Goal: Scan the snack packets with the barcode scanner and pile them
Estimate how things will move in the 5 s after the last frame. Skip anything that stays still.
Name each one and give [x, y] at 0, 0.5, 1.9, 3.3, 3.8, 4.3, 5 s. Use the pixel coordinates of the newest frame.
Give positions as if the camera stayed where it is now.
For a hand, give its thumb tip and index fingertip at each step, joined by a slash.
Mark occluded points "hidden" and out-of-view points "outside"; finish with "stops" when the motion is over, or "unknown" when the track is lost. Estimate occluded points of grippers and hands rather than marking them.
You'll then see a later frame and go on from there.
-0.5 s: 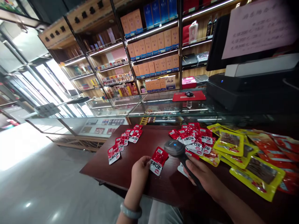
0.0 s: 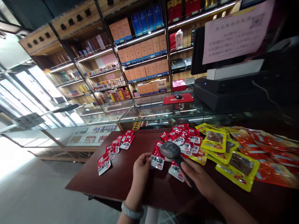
handheld barcode scanner: [175, 155] [172, 151] [153, 152] [161, 147] [159, 150] stops
red and white snack packet: [104, 164] [104, 164] [153, 159] hidden hidden hidden hidden
red and white snack packet: [110, 152] [110, 152] [110, 152] [147, 151] hidden hidden hidden
red and white snack packet: [126, 142] [126, 142] [126, 142] [126, 142] [124, 143] [141, 149] [147, 152]
left hand: [153, 156]/[153, 155] [156, 150]/[156, 144] [151, 156]/[149, 152] [146, 158]/[142, 155] [143, 145]/[134, 137] [140, 151]/[136, 149] [147, 154]/[143, 153]
right hand: [181, 161]/[180, 170] [177, 159]/[175, 160] [157, 158]/[156, 162] [164, 151]/[166, 160] [163, 155]/[163, 160] [162, 154]/[163, 159] [162, 152]/[164, 159]

